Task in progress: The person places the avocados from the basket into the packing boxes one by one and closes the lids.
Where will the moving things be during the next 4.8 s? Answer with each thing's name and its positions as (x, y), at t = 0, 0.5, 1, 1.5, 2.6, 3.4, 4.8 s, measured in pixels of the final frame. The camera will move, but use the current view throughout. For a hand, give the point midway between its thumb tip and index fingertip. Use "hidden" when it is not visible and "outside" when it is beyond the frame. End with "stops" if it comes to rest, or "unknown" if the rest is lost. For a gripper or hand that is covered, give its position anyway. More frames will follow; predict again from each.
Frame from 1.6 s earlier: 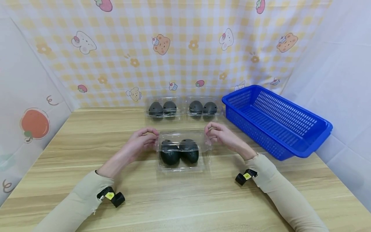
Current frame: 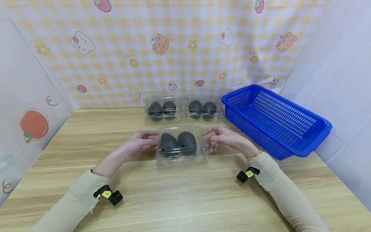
clear plastic clamshell box with two avocados: (181, 144) (180, 139) (180, 139) (180, 139) (179, 139) (175, 138) (161, 133)
left hand: (154, 138) (153, 136) (154, 141) (157, 151) (157, 152) (152, 151) (139, 146)
right hand: (205, 139) (203, 135) (203, 139) (204, 148) (202, 148) (196, 147) (181, 143)

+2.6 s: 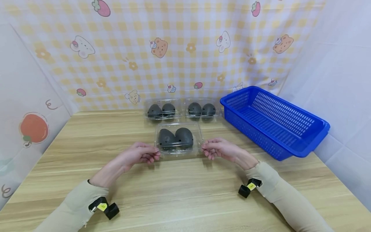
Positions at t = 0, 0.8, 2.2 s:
clear plastic clamshell box with two avocados: (178, 140) (174, 139) (161, 135)
left hand: (157, 154) (151, 153) (138, 148)
right hand: (201, 150) (196, 149) (181, 144)

